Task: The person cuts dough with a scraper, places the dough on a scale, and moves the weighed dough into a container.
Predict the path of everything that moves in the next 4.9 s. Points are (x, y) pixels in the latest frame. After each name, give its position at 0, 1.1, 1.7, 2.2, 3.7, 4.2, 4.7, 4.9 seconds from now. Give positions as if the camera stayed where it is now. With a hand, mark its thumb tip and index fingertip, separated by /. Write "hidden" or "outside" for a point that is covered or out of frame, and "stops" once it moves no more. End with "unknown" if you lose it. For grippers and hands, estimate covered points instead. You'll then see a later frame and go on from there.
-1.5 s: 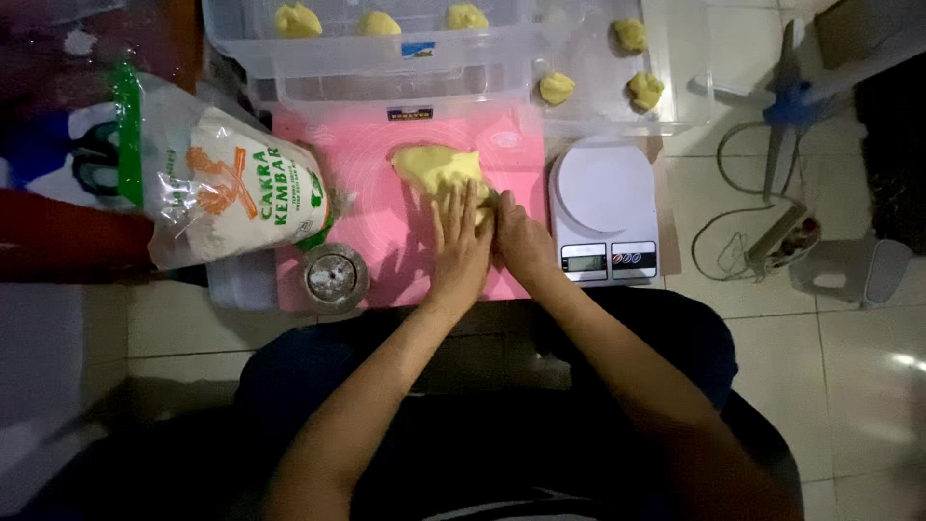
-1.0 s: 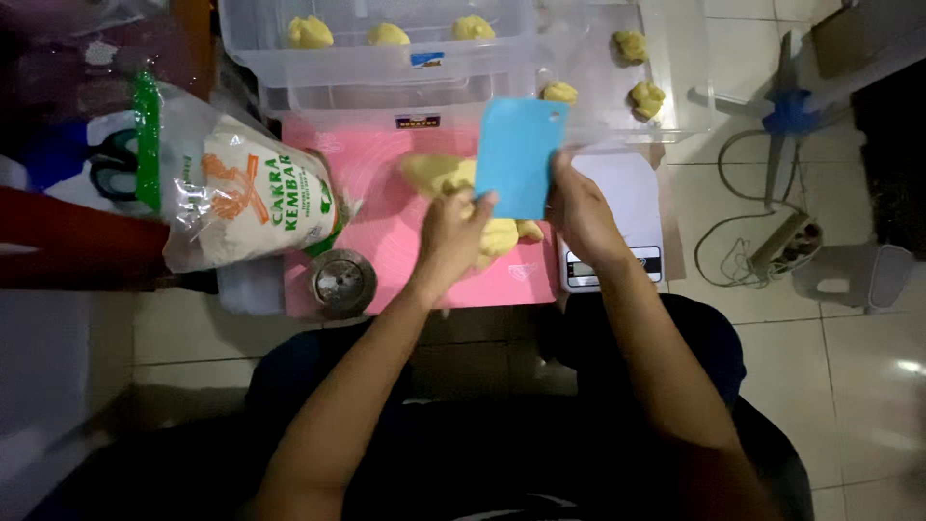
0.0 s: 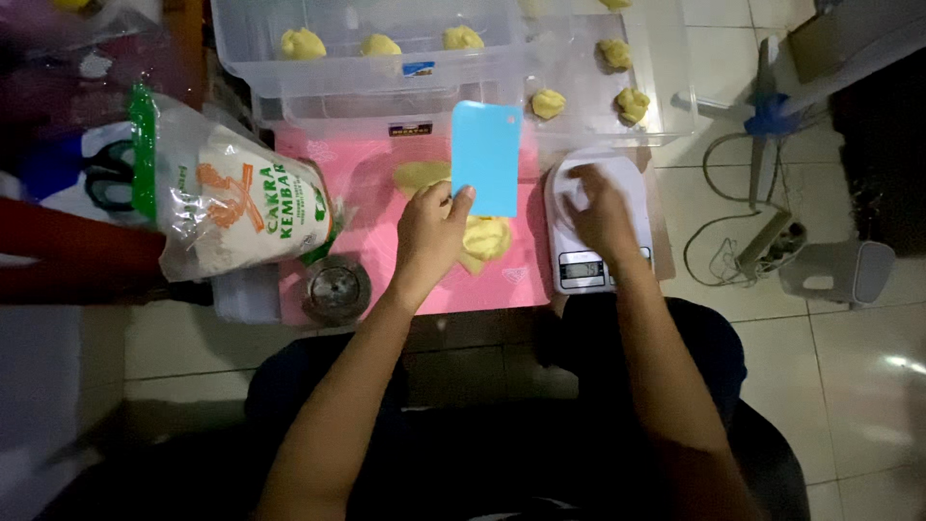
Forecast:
blue plastic dough scraper: (485, 159) (493, 165) (486, 165) (502, 173) (505, 174) (480, 167) (477, 163) (493, 172)
small yellow dough portion: hidden (595, 182) (517, 198) hidden hidden hidden (588, 190) hidden
left hand: (470, 186)/(459, 208) (479, 197)/(460, 215) (473, 196)/(457, 213) (489, 208)/(472, 222) (480, 201)/(464, 191) (463, 196)/(459, 212) (457, 192)/(456, 213) (474, 201)/(469, 212)
right hand: (565, 197)/(568, 174) (603, 176)/(602, 156) (516, 190)/(522, 174) (511, 167)/(514, 156) (511, 158)/(504, 146) (524, 209)/(510, 186) (589, 184)/(591, 152) (538, 158)/(524, 148)

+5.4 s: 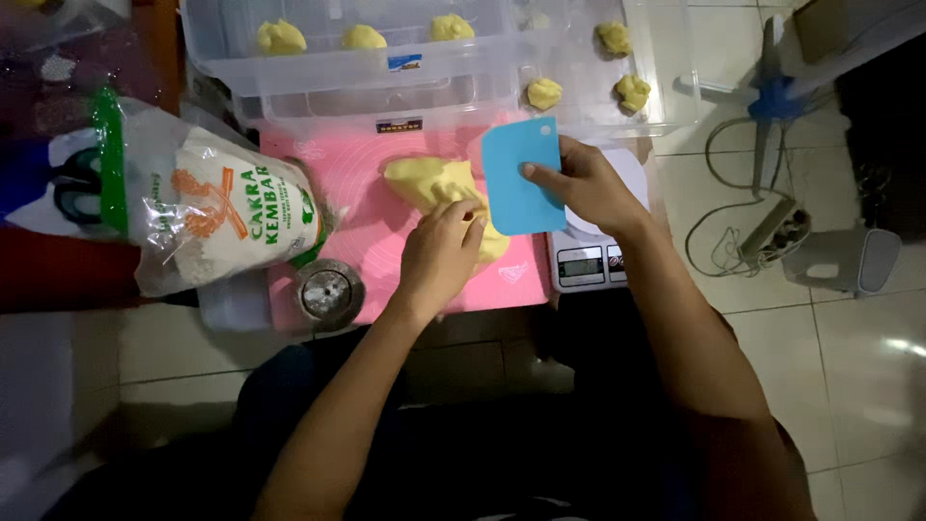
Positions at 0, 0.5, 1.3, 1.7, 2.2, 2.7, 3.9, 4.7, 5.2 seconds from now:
blue plastic dough scraper: (522, 175) (535, 182) (524, 208) (515, 194) (511, 190) (510, 213) (504, 206) (516, 224) (486, 212)
small yellow dough portion: hidden hidden (597, 182) (597, 182) (595, 184) (593, 186) outside stops
left hand: (483, 222)/(480, 208) (474, 260)/(479, 237) (481, 281)/(480, 241) (481, 279)/(481, 243) (503, 206)/(493, 228) (500, 225)/(481, 241) (493, 218)/(474, 222) (469, 279)/(481, 244) (475, 288)/(475, 258)
right hand: (516, 164)/(522, 170) (543, 182)/(551, 173) (525, 202)/(525, 188) (520, 192)/(519, 172) (506, 177)/(510, 186) (587, 177)/(589, 168) outside (524, 217)/(538, 168) (486, 236)/(496, 198)

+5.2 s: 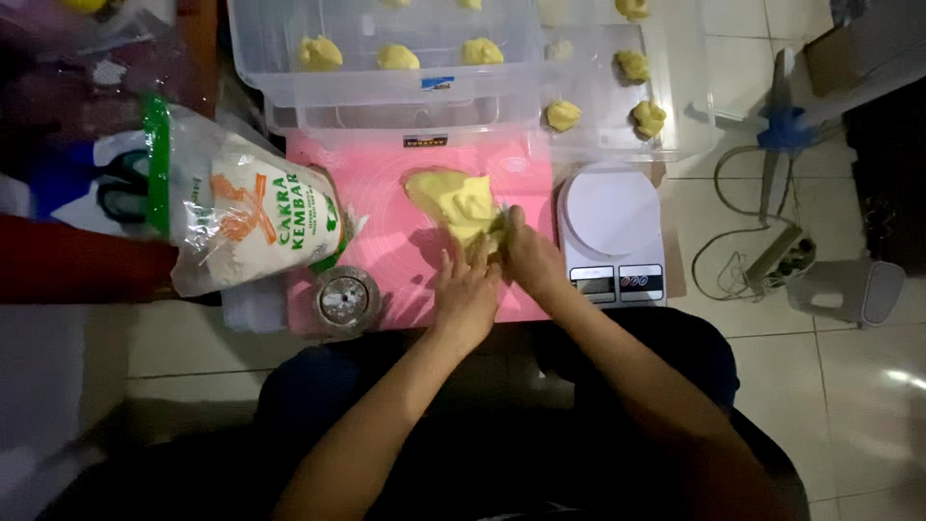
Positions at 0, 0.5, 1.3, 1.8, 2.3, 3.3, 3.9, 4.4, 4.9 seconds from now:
blue plastic dough scraper: (503, 226) (519, 200) (505, 194) (504, 191) stops
tiny scrap of yellow dough: hidden hidden (555, 218) (555, 218) (555, 218) (617, 203) hidden hidden hidden
left hand: (490, 299)/(492, 270) (522, 231)/(497, 256) (504, 225)/(480, 248) (508, 222)/(482, 251) (505, 221)/(479, 252) (502, 221)/(480, 247) (496, 217)/(491, 239) (495, 217)/(483, 231) (503, 218)/(478, 244)
right hand: (502, 249)/(514, 213) (571, 186)/(543, 199) (617, 207)/(636, 169) (678, 168)/(680, 157) (665, 170)/(663, 158) (615, 209)/(619, 202) (707, 149)/(695, 141) (718, 146)/(707, 142) (688, 155)/(683, 149)

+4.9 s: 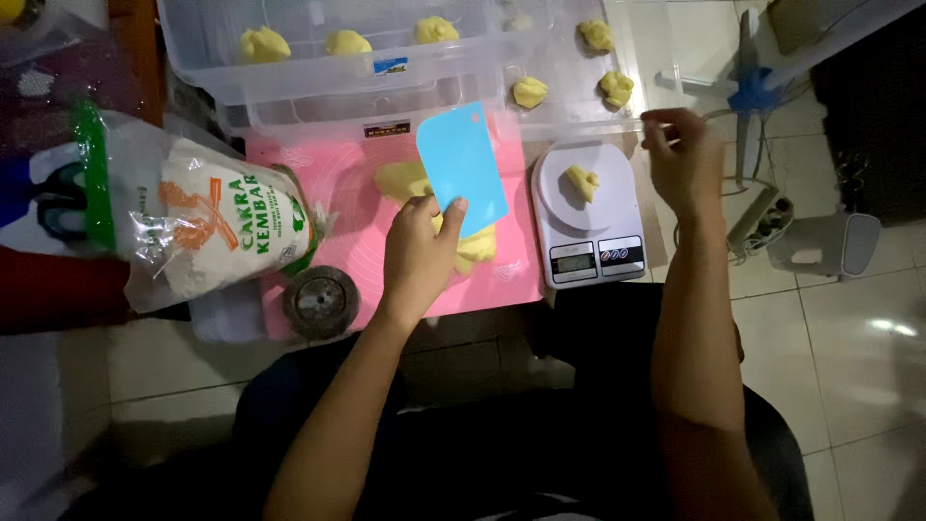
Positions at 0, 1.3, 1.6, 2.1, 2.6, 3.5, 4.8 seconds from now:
blue plastic dough scraper: (462, 169) (514, 246) (504, 244) (511, 208) (507, 224) (517, 173) (472, 160)
large lump of yellow dough: (420, 191) (440, 199) (438, 199) (438, 203) (438, 202) stops
left hand: (467, 202)/(446, 232) (476, 280)/(486, 253) (478, 280)/(483, 259) (465, 277)/(473, 253) (454, 282)/(465, 254) (494, 228)/(479, 216) (454, 204)/(453, 208)
right hand: (651, 123)/(646, 117) (504, 253)/(522, 230) (492, 251)/(511, 217) (519, 222)/(527, 174) (512, 231)/(512, 197) (521, 176)/(525, 148) (653, 146)/(655, 142)

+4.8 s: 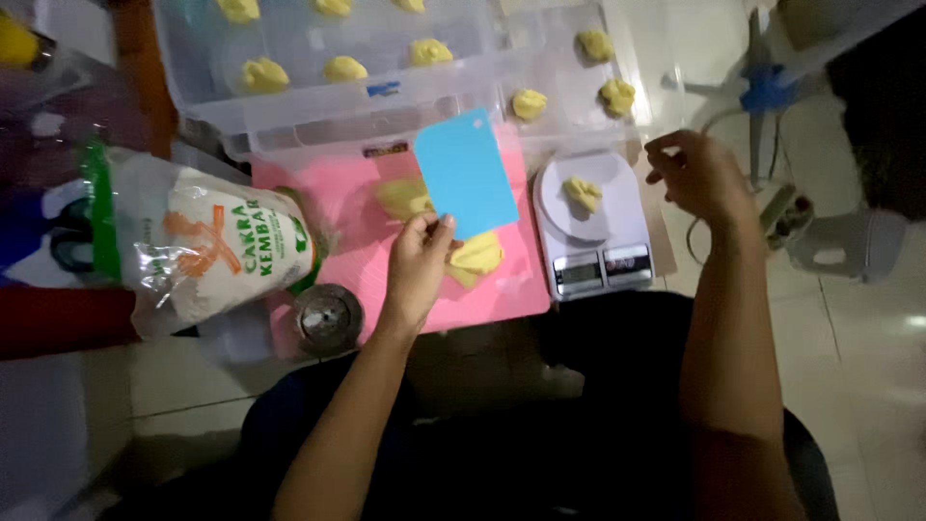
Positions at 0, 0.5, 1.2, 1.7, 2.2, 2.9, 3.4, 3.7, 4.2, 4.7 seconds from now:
blue plastic dough scraper: (466, 175) (479, 175) (480, 176) (512, 206) (536, 229) (493, 203) (502, 182) (512, 232) (485, 227) (521, 205)
small yellow dough portion: (583, 194) (583, 194) (580, 193) (595, 176) outside outside hidden hidden hidden hidden
left hand: (448, 219)/(450, 222) (462, 220)/(464, 227) (461, 220)/(464, 229) (489, 242)/(488, 250) (503, 255)/(496, 261) (453, 238)/(460, 252) (464, 236)/(464, 223) (473, 274)/(477, 244) (474, 287)/(477, 277) (468, 288)/(476, 262)
right hand: (651, 153)/(654, 148) (622, 154)/(624, 145) (590, 192)/(580, 163) (586, 188)/(581, 180) outside outside (500, 193)/(508, 164) (514, 236)/(526, 214) (490, 241)/(496, 213) (524, 211)/(533, 191)

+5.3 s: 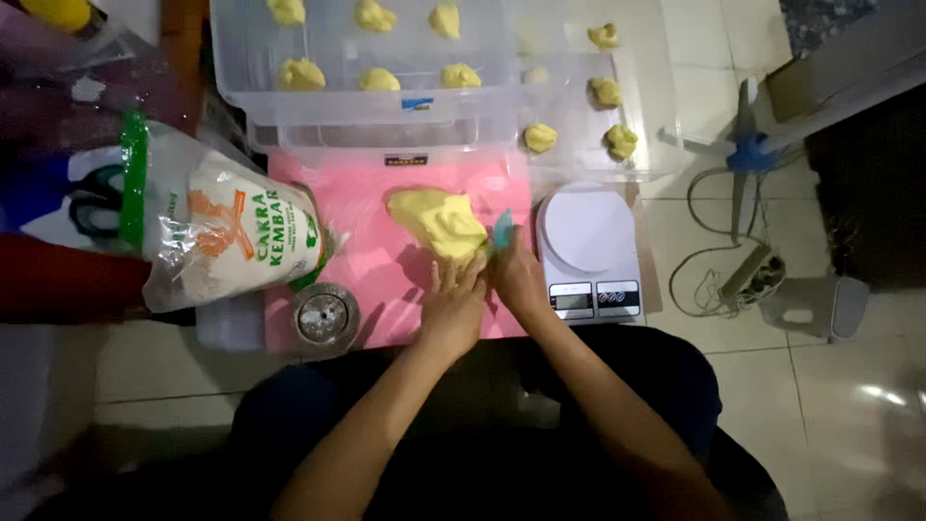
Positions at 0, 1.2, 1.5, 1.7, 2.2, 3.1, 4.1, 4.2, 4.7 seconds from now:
blue plastic dough scraper: (502, 234) (495, 215) (521, 213) (545, 204) (560, 221) (540, 262) (528, 218) (529, 218) (500, 200)
large lump of yellow dough: (441, 224) (445, 221) (445, 221) (450, 219) (459, 233) (452, 221) (459, 222) (452, 218) (452, 218)
left hand: (471, 309)/(481, 282) (478, 237)/(467, 257) (499, 241)/(485, 257) (506, 267)/(480, 248) (513, 302)/(502, 283) (510, 264)/(506, 245) (495, 259)/(491, 244) (504, 247)/(494, 237) (478, 227)/(475, 235)
right hand: (497, 260)/(512, 225) (575, 234)/(588, 200) (549, 206)/(550, 177) (539, 208)/(547, 193) (562, 224)/(571, 208) (546, 260)/(554, 250) (528, 220)/(537, 192) (528, 214)/(532, 193) (534, 261)/(536, 256)

